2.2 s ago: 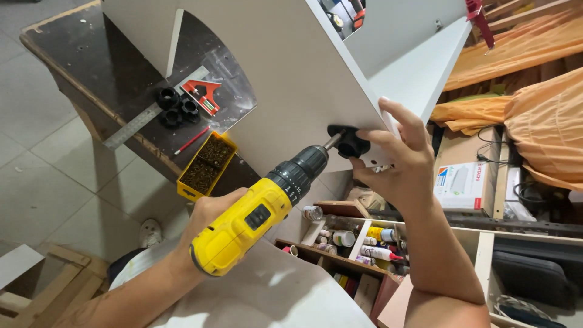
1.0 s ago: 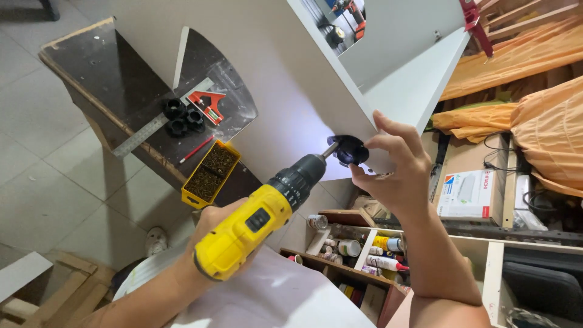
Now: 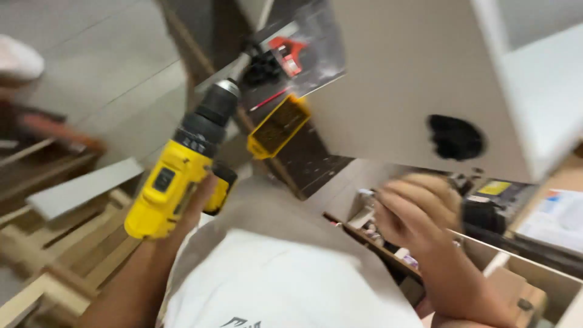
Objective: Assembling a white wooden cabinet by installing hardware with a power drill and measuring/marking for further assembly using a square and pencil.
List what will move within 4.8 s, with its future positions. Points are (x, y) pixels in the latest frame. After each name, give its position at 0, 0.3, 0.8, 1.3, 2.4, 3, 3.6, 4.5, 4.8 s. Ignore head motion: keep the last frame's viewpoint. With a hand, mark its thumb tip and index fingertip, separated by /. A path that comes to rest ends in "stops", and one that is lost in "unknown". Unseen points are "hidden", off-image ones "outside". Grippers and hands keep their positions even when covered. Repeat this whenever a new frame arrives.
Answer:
yellow cordless drill: (178, 173) (149, 207) (140, 203) (167, 195) (236, 233) (257, 231) (305, 221) (315, 216) (319, 218)
small brass screw: hidden hidden hidden hidden (397, 201) (426, 216) (447, 145) (461, 145) (461, 145)
left hand: (217, 184)/(195, 156) (184, 210)/(171, 203) (186, 222)/(169, 200) (191, 256)/(159, 236) (249, 253)/(242, 238) (263, 264)/(262, 237) (312, 228)/(316, 208) (323, 219)/(328, 191) (320, 223)/(330, 198)
right hand: (373, 196)/(380, 193) (298, 120)/(297, 115) (285, 122)/(286, 116) (288, 116)/(290, 111) (394, 197)/(394, 195) (416, 210)/(423, 202) (442, 148)/(434, 132) (491, 204)/(545, 190) (438, 180)/(516, 140)

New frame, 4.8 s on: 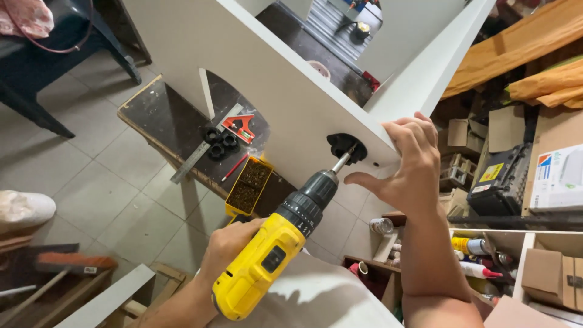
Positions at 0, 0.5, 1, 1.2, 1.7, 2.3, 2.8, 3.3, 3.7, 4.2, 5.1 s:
yellow cordless drill: (273, 248) (280, 252) (284, 247) (283, 245) (245, 257) (162, 293) (167, 289) (204, 296) (242, 292) (256, 305) (294, 270)
small brass screw: hidden hidden hidden hidden hidden hidden hidden (272, 220) (322, 226) (352, 239) (355, 177)
left hand: (275, 252)/(277, 228) (273, 250)/(282, 230) (285, 254)/(284, 234) (286, 253)/(287, 230) (241, 267)/(242, 260) (177, 301)/(170, 299) (183, 305)/(179, 296) (208, 310)/(210, 296) (250, 313)/(248, 295) (269, 327)/(262, 315) (308, 282)/(300, 267)
right hand: (344, 182)/(382, 133) (341, 186)/(383, 133) (341, 182)/(383, 136) (340, 181)/(381, 136) (366, 207)/(397, 185) (257, 185)/(254, 181) (253, 181)/(250, 177) (283, 216)/(278, 212) (327, 216)/(320, 219) (349, 224)/(342, 229) (358, 169)/(347, 168)

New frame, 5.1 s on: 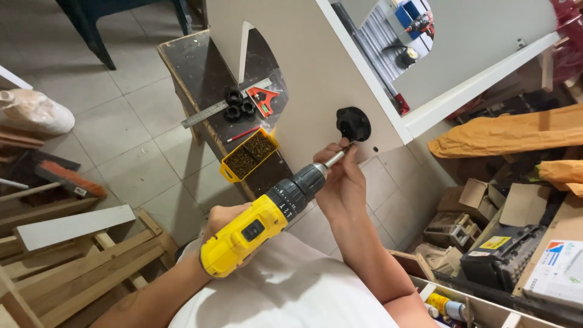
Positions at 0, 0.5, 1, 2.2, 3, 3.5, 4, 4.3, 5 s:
yellow cordless drill: (260, 221) (266, 219) (262, 207) (270, 216) (237, 236) (139, 226) (116, 213) (151, 231) (144, 218)
left hand: (268, 237)/(266, 222) (275, 236)/(271, 219) (270, 227)/(273, 215) (274, 246)/(282, 220) (239, 234)/(241, 220) (113, 236)/(138, 224) (81, 228)/(127, 212) (140, 226)/(149, 227) (147, 231)/(144, 218)
right hand: (354, 146)/(344, 143) (360, 143)/(346, 145) (431, 147)/(417, 140) (419, 119)/(403, 147) (431, 140)/(435, 143) (240, 167)/(239, 163) (240, 169)/(238, 168) (239, 170)/(239, 166) (234, 164)/(236, 163)

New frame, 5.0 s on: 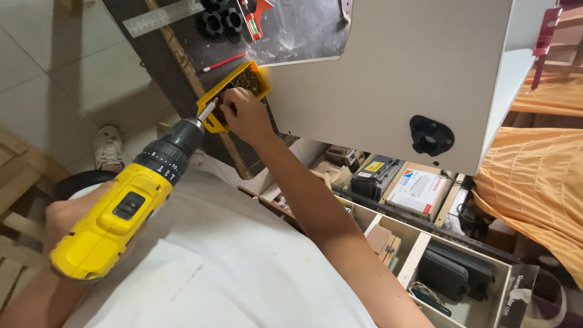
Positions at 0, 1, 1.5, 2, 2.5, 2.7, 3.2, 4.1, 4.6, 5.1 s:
yellow cordless drill: (135, 199) (201, 222) (238, 231) (321, 211) (334, 202) (334, 202) (341, 208) (343, 207) (342, 205) (341, 199)
small brass screw: hidden (303, 145) (340, 170) (408, 147) (418, 139) (417, 138) (415, 143) (415, 143) (415, 143) hidden
left hand: (147, 217)/(135, 199) (196, 227)/(203, 205) (229, 233)/(245, 210) (316, 223)/(312, 199) (323, 210)/(322, 187) (323, 208)/(322, 189) (327, 208)/(322, 195) (327, 208)/(322, 199) (326, 204)/(321, 202) (324, 205)/(321, 201)
right hand: (224, 106)/(227, 106) (305, 144)/(309, 141) (343, 168)/(345, 165) (414, 147)/(411, 141) (404, 146)/(413, 135) (404, 150)/(411, 136) (471, 199)/(456, 196) (497, 140)/(470, 142) (493, 137)/(468, 143) (496, 140)/(471, 143)

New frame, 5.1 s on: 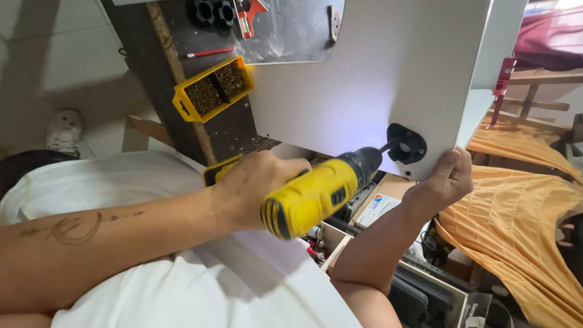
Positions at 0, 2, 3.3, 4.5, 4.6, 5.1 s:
yellow cordless drill: (319, 189) (75, 107) outside outside outside outside
red pencil: (210, 52) (210, 52) (227, 55) outside outside outside
left hand: (301, 192)/(298, 189) (174, 144)/(162, 142) outside outside outside outside

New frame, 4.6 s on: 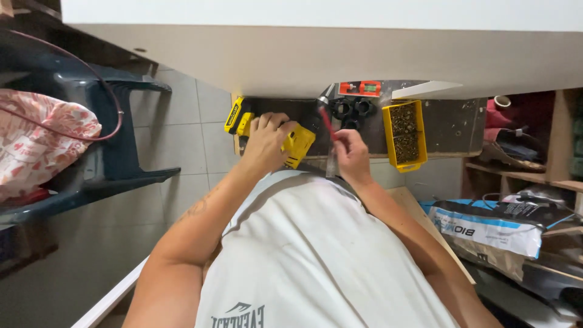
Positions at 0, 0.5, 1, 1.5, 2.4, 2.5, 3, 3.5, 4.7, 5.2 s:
yellow cordless drill: (287, 138) (249, 126) stops
red combination square with steel ruler: (355, 88) (355, 88) (355, 88) (370, 87) (399, 102) (405, 111) (492, 114) outside outside outside
red pencil: (328, 123) (316, 121) hidden hidden hidden hidden hidden outside outside outside
left hand: (288, 150)/(294, 125) (316, 125)/(311, 129) (352, 91)/(352, 94) (378, 88)/(383, 81) (369, 113)/(392, 81) (378, 123)/(397, 90) (530, 153)/outside outside outside outside
right hand: (337, 141)/(334, 135) (349, 138)/(340, 120) (357, 135)/(347, 123) (355, 133)/(348, 129) (362, 132)/(361, 129) (365, 138)/(363, 133) (420, 157)/(404, 164) outside outside outside

